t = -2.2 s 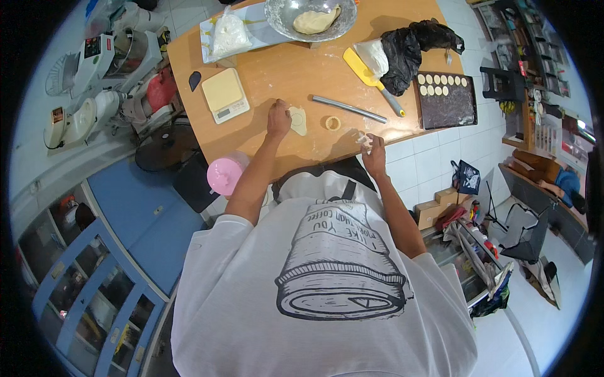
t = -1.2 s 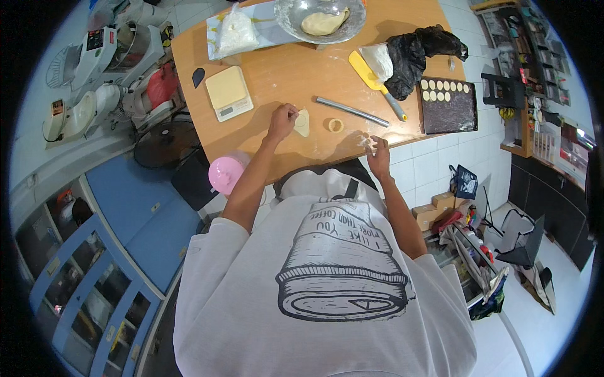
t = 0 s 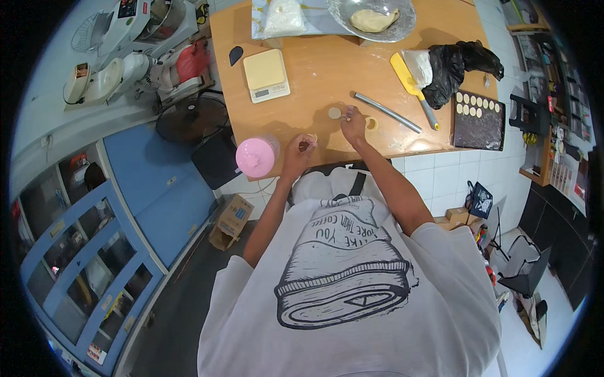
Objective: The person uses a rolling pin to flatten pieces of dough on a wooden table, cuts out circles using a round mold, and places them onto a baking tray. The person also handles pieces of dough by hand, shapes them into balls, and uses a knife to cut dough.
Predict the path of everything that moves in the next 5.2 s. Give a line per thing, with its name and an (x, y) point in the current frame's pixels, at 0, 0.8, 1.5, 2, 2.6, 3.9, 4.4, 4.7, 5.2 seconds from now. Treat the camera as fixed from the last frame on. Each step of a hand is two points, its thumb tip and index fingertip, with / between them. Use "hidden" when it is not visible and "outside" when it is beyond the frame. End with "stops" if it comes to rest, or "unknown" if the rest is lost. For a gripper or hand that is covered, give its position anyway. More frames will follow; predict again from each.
round dough disc: (334, 113) (336, 114) (335, 113) (334, 113) (340, 114) (442, 132) (472, 131) (476, 132) (495, 128)
thin dough scrap: (311, 139) (310, 139) (311, 137) (317, 134) hidden (321, 130) stops
left hand: (314, 144)/(313, 142) (311, 142)/(309, 141) (312, 141)/(310, 139) (314, 135)/(314, 134) (334, 116)/(335, 110) (431, 129)/(425, 117) (458, 128)/(456, 120) (464, 129)/(461, 121) (486, 127)/(481, 118)
right hand: (343, 114)/(346, 106) (339, 116)/(346, 110) (339, 116)/(348, 108) (335, 113)/(344, 107) (347, 118)/(349, 103) (437, 129)/(432, 126) (468, 128)/(461, 125) (472, 130)/(466, 125) (486, 128)/(483, 124)

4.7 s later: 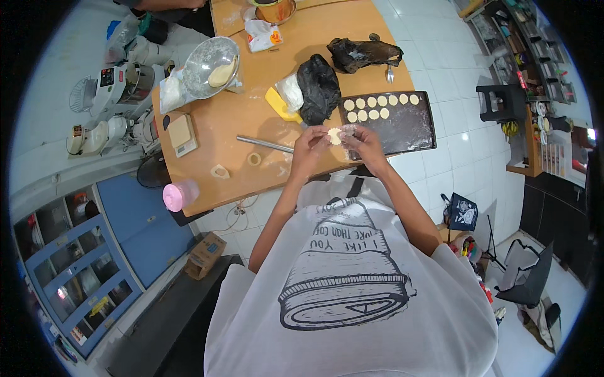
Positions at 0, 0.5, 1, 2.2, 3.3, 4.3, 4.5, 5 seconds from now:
round dough disc: (334, 136) (381, 120) (406, 122) (394, 111) stops
left hand: (329, 138)/(328, 130) (370, 125)/(364, 117) (395, 125)/(388, 118) (376, 153)/(372, 152) (375, 156)/(372, 153) (366, 158)/(363, 156) (351, 164)/(349, 161) (294, 223)/(293, 218)
right hand: (342, 135)/(339, 132) (378, 125)/(374, 123) (398, 126)/(395, 124) (389, 114)/(387, 109) (394, 118)/(394, 111) (397, 122)/(397, 115) (391, 123)/(389, 119) (306, 192)/(302, 190)

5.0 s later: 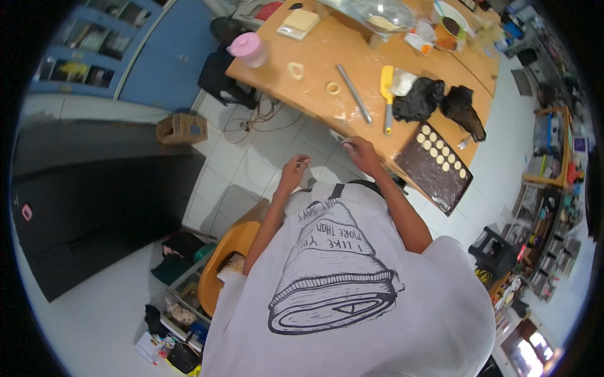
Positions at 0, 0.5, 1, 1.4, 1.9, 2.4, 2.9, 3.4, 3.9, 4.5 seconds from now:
thin dough scrap: (296, 71) (296, 71) (296, 71) (302, 68) (314, 66) (312, 68) stops
left hand: (310, 160)/(309, 158) (280, 157)/(282, 155) (259, 113)/(261, 114) (278, 92)/(279, 93) (301, 91)/(311, 85) (297, 93)/(308, 87) (299, 93)/(313, 86) (299, 95)/(314, 89) (302, 90)/(313, 83) (301, 95)/(313, 91)
right hand: (349, 146)/(347, 142) (318, 134)/(318, 133) (306, 89)/(311, 88) (315, 87)/(316, 82) (325, 88)/(329, 81) (316, 92)/(323, 86) (319, 90)/(323, 80) (323, 89)/(323, 84) (317, 104)/(319, 93) (313, 108)/(320, 94)

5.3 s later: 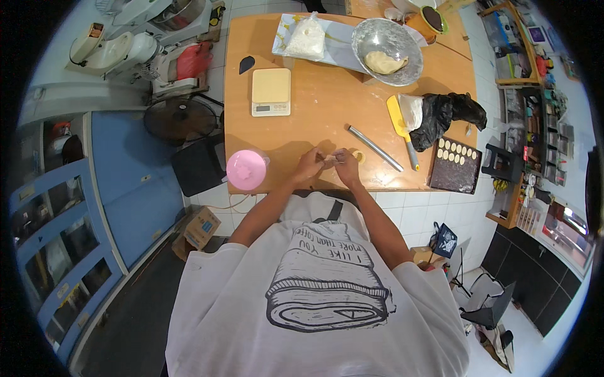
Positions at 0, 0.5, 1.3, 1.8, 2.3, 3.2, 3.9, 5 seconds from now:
left hand: (324, 161)/(323, 156) (323, 146)/(323, 146) (326, 153)/(325, 150) (326, 156)/(331, 155) (327, 158)/(327, 158) (324, 144)/(327, 138) (387, 67)/(388, 56) (370, 67)/(368, 60)
right hand: (333, 160)/(334, 154) (328, 153)/(331, 148) (331, 155)/(332, 152) (335, 160)/(335, 155) (337, 162)/(336, 156) (382, 149)/(379, 144) (397, 62)/(391, 57) (395, 61)/(393, 59)

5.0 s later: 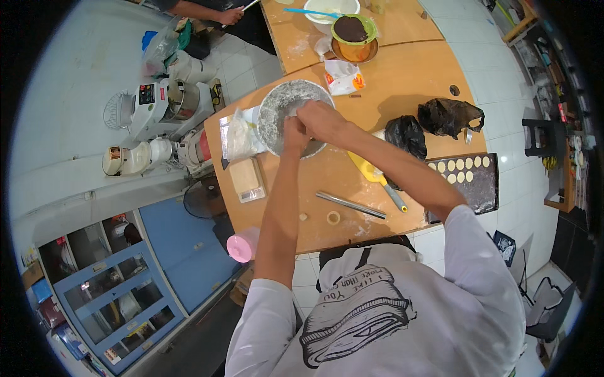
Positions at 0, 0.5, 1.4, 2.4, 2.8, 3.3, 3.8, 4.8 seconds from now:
small dough piece: hidden (325, 173) (305, 213) (305, 216) (318, 203) (325, 196) (333, 188) (333, 188)
left hand: (313, 126)/(311, 119) (291, 138)/(289, 120) (308, 215)/(308, 208) (311, 211)/(311, 208) (315, 213)/(313, 203) (292, 216)/(284, 203) stops
right hand: (307, 125)/(306, 123) (338, 174)/(329, 162) (313, 220)/(306, 216) (308, 220)/(304, 208) (324, 205)/(326, 198) (307, 180)/(310, 173) (256, 127)/(252, 121) (278, 195)/(281, 191)

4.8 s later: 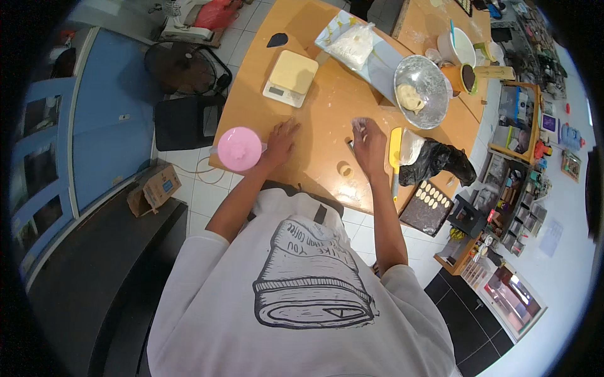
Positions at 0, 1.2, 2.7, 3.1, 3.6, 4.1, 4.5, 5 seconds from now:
left hand: (291, 145)/(299, 124) (287, 154)/(296, 132) stops
right hand: (353, 124)/(356, 122) (357, 154)/(359, 152) (361, 67)/(366, 60) (359, 46)/(358, 39) (358, 45)/(361, 42) (370, 115)/(372, 115) (367, 161)/(368, 158) (309, 163)/(318, 144)

